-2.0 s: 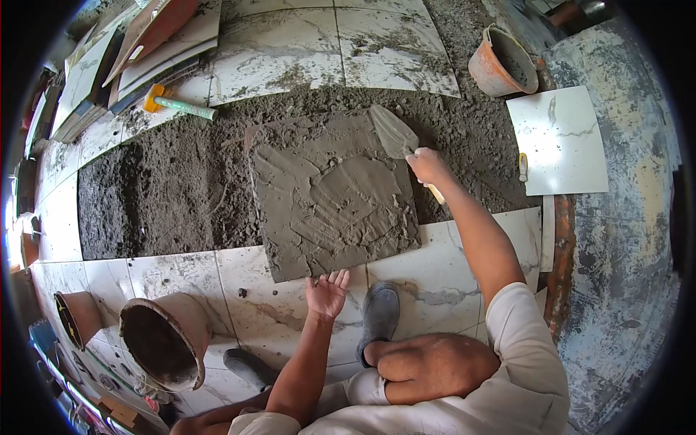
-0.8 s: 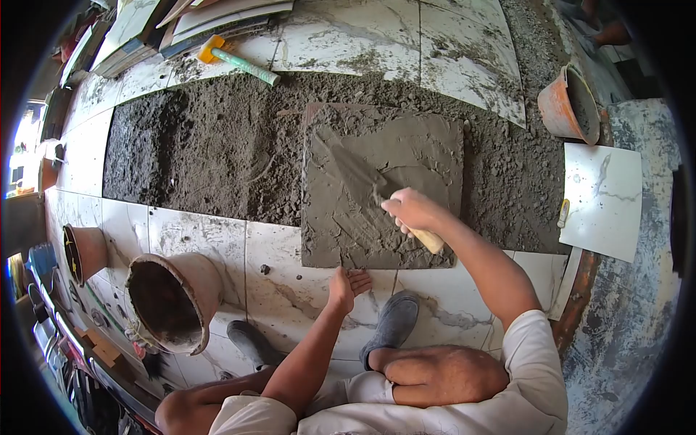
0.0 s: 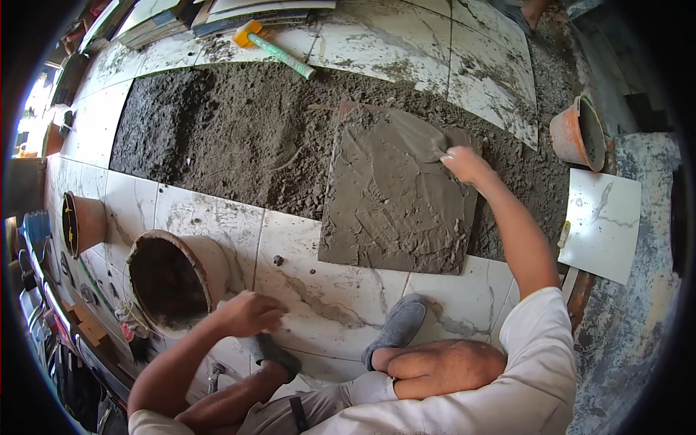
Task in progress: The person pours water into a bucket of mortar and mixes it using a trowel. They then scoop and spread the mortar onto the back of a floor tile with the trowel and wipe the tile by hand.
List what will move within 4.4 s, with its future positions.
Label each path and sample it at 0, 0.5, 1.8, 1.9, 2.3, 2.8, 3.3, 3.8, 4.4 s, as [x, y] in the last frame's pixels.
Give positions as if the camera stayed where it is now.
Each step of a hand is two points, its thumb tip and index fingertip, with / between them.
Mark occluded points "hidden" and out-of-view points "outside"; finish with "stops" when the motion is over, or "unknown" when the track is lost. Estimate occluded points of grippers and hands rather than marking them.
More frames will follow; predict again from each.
pointed trowel with wooden handle: [433, 147] [369, 166] [222, 307] [231, 296] [208, 273] [401, 174] [408, 164] [412, 168] [382, 161]
large mortar bucket: [176, 283] [176, 283] [196, 275] [200, 277] [199, 280] [185, 273] [182, 277] stops
left hand: [278, 316]/[283, 312] [124, 289]/[121, 286] [132, 304]/[121, 289] [137, 304]/[124, 289] [137, 298]/[126, 280] [129, 293]/[124, 280] stops
right hand: [445, 160]/[453, 161] [392, 216]/[408, 201] [229, 328]/[252, 321] [233, 312]/[254, 308] [226, 304]/[247, 294] [402, 206]/[417, 199] [417, 183]/[430, 185] [417, 175]/[421, 191] [380, 171]/[387, 186]

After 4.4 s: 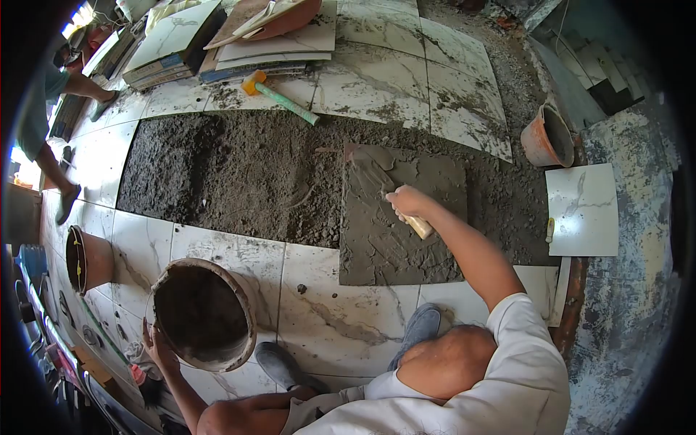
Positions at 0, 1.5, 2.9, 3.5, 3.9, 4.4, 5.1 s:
pointed trowel with wooden handle: [386, 190] [445, 228] hidden [229, 320] stops
large white marbled tile with mortared back: [402, 217] [402, 217] [411, 214] [391, 220] [322, 249] [331, 256] [377, 251]
left hand: [154, 328]/[146, 318] [159, 338]/[159, 325] [329, 208]/[331, 215] [315, 212]/[320, 213] [268, 247]/[274, 250] [304, 238]/[309, 244] [390, 227]/[378, 238]
right hand: [386, 198]/[394, 210] [451, 246]/[458, 255] [473, 214]/[469, 224] [457, 206]/[447, 216] [384, 217]/[374, 231] [377, 218]/[368, 233] [397, 217]/[394, 221]

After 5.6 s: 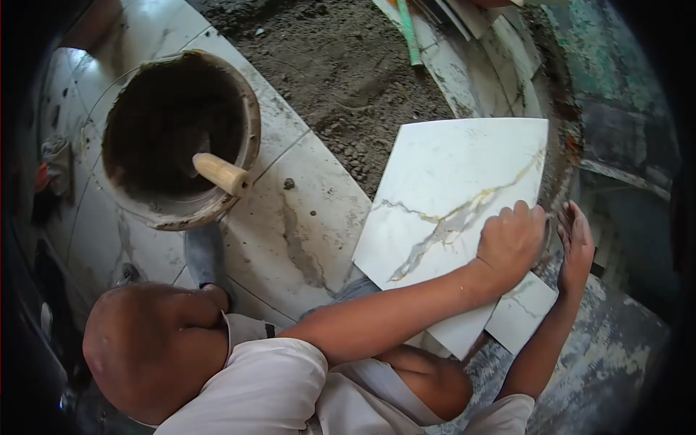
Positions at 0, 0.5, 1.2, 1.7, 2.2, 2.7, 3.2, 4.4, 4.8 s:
large white marbled tile with mortared back: [457, 212] [467, 209] [495, 214] [494, 215] [503, 244] [510, 231] [490, 225] [485, 218] [484, 220]
small putty knife: [423, 186] [423, 186] [423, 186] [423, 186] [423, 186] [423, 167] [547, 204] [531, 224] [537, 176]
left hand: [525, 230]/[526, 224] [526, 225]/[522, 216] [522, 222]/[511, 219] [522, 220]/[511, 217] [519, 222]/[510, 220] [518, 215]/[510, 215] [514, 223]/[505, 176] [508, 220]/[510, 171] [502, 212]/[509, 166]
right hand: [581, 217]/[570, 206] [546, 192]/[573, 149] [559, 114]/[570, 111] [544, 148]/[538, 165] [471, 193]/[472, 192] [430, 192]/[431, 187] [551, 236]/[559, 226] [542, 214]/[546, 191] [552, 173]/[554, 151]

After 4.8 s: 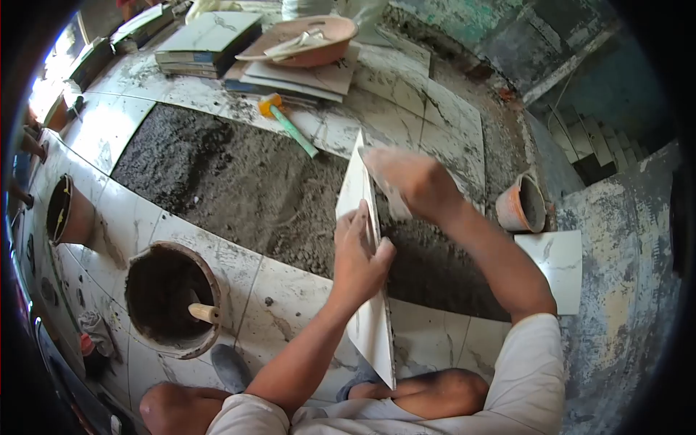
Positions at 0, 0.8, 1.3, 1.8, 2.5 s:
large white marbled tile with mortared back: [367, 259] [360, 266] [361, 266] [394, 265] [397, 255]
left hand: [379, 242]/[362, 203] [406, 238]/[377, 205] [421, 240]/[388, 206] [343, 253]/[338, 260] [333, 244]/[337, 256]
right hand: [389, 180]/[376, 163] [431, 295]/[439, 290] [417, 305]/[430, 302] [430, 302]/[442, 305] [456, 318]/[465, 317]

